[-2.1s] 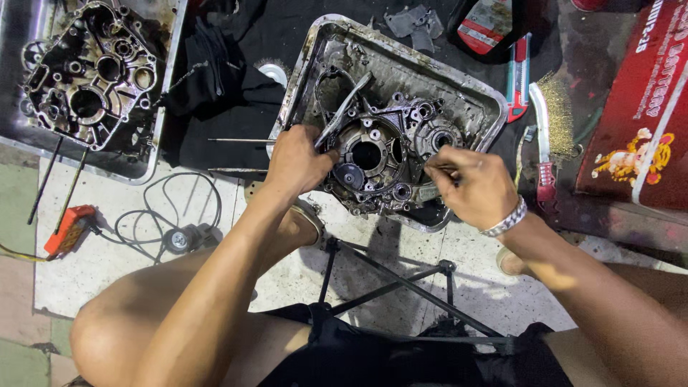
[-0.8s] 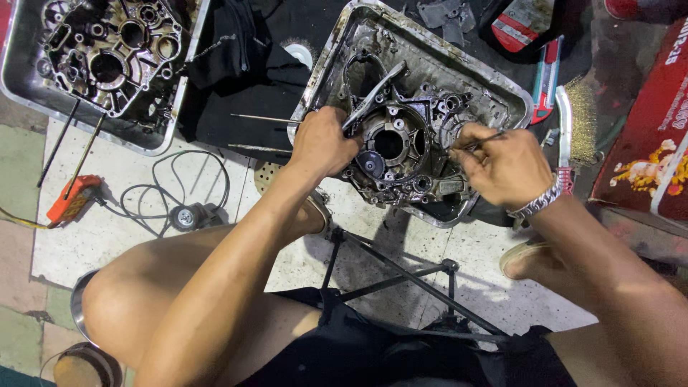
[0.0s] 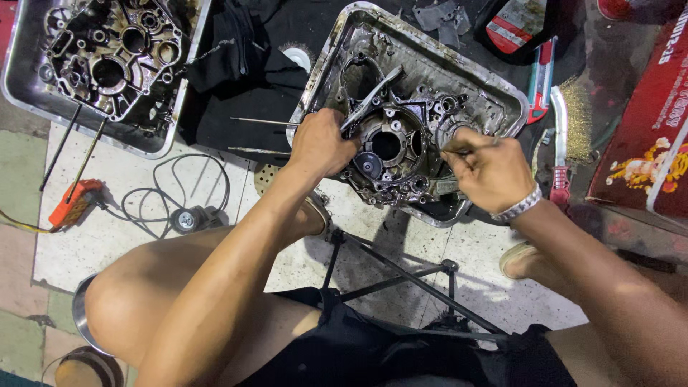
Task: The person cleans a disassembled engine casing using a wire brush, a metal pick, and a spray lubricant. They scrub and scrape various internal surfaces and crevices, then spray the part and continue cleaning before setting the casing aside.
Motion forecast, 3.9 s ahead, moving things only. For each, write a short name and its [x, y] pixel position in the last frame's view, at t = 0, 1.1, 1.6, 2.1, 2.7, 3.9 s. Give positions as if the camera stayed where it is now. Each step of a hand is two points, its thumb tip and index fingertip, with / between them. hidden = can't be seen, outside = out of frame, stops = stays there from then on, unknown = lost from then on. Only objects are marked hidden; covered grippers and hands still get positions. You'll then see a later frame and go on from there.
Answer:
grey-white toothbrush: [371, 98] [371, 94] [377, 89] [382, 87] stops
thin metal pick: [464, 152] [537, 143] stops
black oil bottle with red and white label: [514, 22] [514, 22] [566, 17] [535, 224] [541, 222] [549, 226]
left hand: [356, 141]/[340, 136] [359, 140]/[346, 129] [356, 136]/[342, 125] [358, 133]/[346, 122] [358, 132]/[348, 120] [362, 130]/[349, 114]
right hand: [449, 153]/[450, 155] [549, 96]/[606, 57] [546, 70]/[611, 18] [520, 238]/[551, 188] [528, 237]/[568, 206] [542, 238]/[579, 204]

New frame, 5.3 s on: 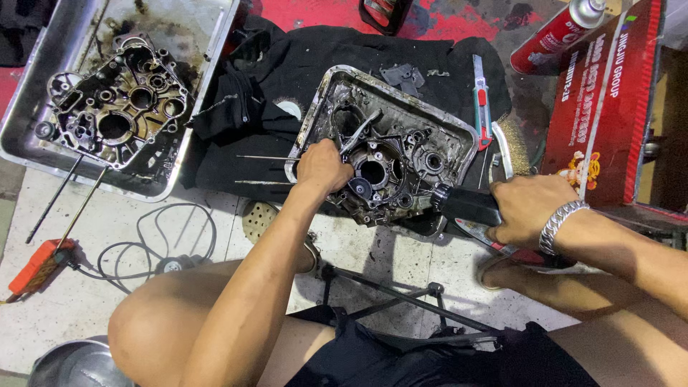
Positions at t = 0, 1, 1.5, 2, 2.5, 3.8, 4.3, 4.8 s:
grey-white toothbrush: [360, 133] [349, 138] [380, 134] [374, 183] [381, 170] [376, 174] [369, 185] [382, 174]
black oil bottle with red and white label: [497, 219] [543, 93] [533, 97] stops
left hand: [344, 170]/[331, 161] [339, 172]/[321, 165] [362, 153]/[353, 149] [350, 186]/[360, 177] [355, 175]/[367, 166] [347, 180]/[360, 172] [346, 190]/[352, 187] [351, 187]/[369, 168]
right hand: [493, 236]/[509, 208] [523, 108]/[576, 97] [480, 192]/[498, 154] [437, 226]/[435, 183] stops

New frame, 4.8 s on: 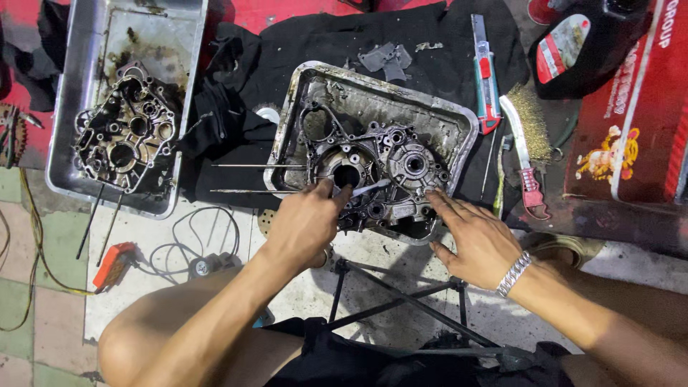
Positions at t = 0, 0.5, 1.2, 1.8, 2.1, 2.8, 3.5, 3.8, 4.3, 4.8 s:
grey-white toothbrush: [363, 189] [361, 179] [351, 156] [356, 157] [375, 163] [342, 152] [349, 148] [353, 147] stops
thin metal pick: [488, 161] [488, 161] [488, 161] [488, 161] [488, 161] [482, 162] [485, 146] [461, 137] [447, 151] [447, 181]
left hand: [326, 211]/[349, 184] [325, 182]/[346, 172] [322, 163]/[336, 149] [323, 167]/[338, 148] [355, 175]/[360, 168] [324, 173]/[326, 160] [338, 164]/[340, 154] [341, 166]/[341, 153] stops
right hand: [435, 246]/[431, 188] [435, 245]/[431, 186] [433, 246]/[429, 188] [433, 247]/[431, 193] [432, 249]/[428, 192] [482, 183]/[491, 176] [446, 156]/[449, 155] [437, 146]/[440, 145] [433, 150]/[440, 153] [428, 165]/[437, 166]

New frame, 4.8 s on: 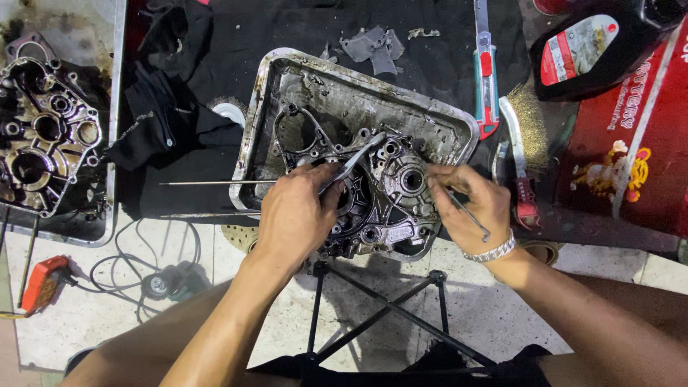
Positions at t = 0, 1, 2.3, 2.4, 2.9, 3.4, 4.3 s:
thin metal pick: [460, 205] [465, 200] [468, 200] [467, 198] stops

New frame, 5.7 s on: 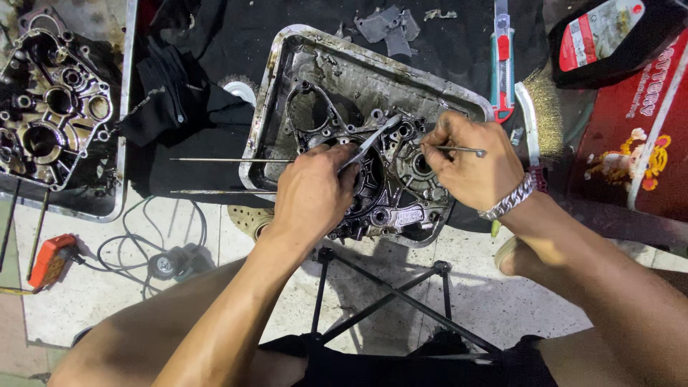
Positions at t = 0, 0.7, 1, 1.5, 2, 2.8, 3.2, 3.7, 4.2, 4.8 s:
grey-white toothbrush: [369, 142] [370, 141] [370, 142] [371, 142] [370, 138] [383, 150] [367, 182] [369, 190] [355, 196] [343, 196]
thin metal pick: [451, 148] [453, 134] [457, 137] [451, 138] [453, 138] [511, 93] [492, 152] stops
left hand: [353, 167]/[356, 150] [355, 167]/[356, 147] [356, 167]/[357, 150] [355, 166]/[358, 148] [355, 166]/[356, 147] [361, 176]/[365, 157] [338, 200]/[341, 186] [343, 204]/[345, 194] [328, 203]/[332, 192] [309, 205]/[315, 197]
right hand: [425, 145]/[441, 142] [436, 143]/[443, 144] [432, 152]/[441, 144] [431, 141]/[438, 142] [422, 140]/[435, 138] [493, 136]/[505, 119] [494, 172]/[501, 162] [480, 176]/[488, 158] [474, 192]/[475, 172] [470, 196]/[473, 178]

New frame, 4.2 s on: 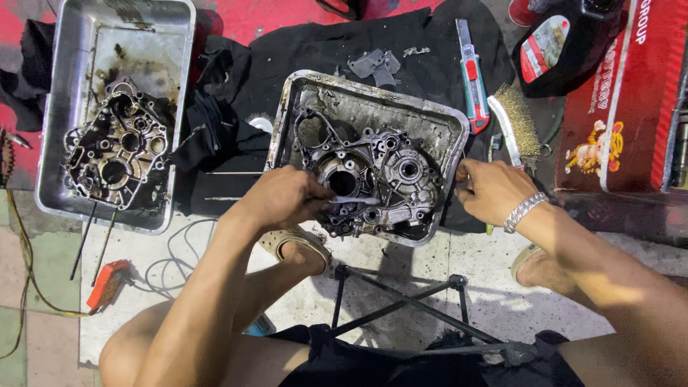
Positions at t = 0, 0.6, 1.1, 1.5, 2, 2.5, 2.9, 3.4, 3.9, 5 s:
grey-white toothbrush: [350, 200] [341, 200] [340, 205] [326, 211] [329, 201] [333, 196] [346, 190] [348, 171] [347, 163] [332, 134]
left hand: [327, 206]/[332, 198] [311, 208]/[317, 202] [317, 218]/[319, 214] [299, 223]/[304, 219] [302, 206]/[304, 205] [303, 201]/[308, 196] [327, 198]/[330, 196] [318, 184]/[323, 184] [316, 166]/[320, 166] [306, 125]/[317, 121]
right hand: [459, 192]/[461, 176] [457, 197]/[460, 182] [453, 198]/[457, 184] [453, 198]/[453, 184] [447, 197]/[450, 183] [418, 185]/[422, 180] [418, 187]/[424, 181] stops

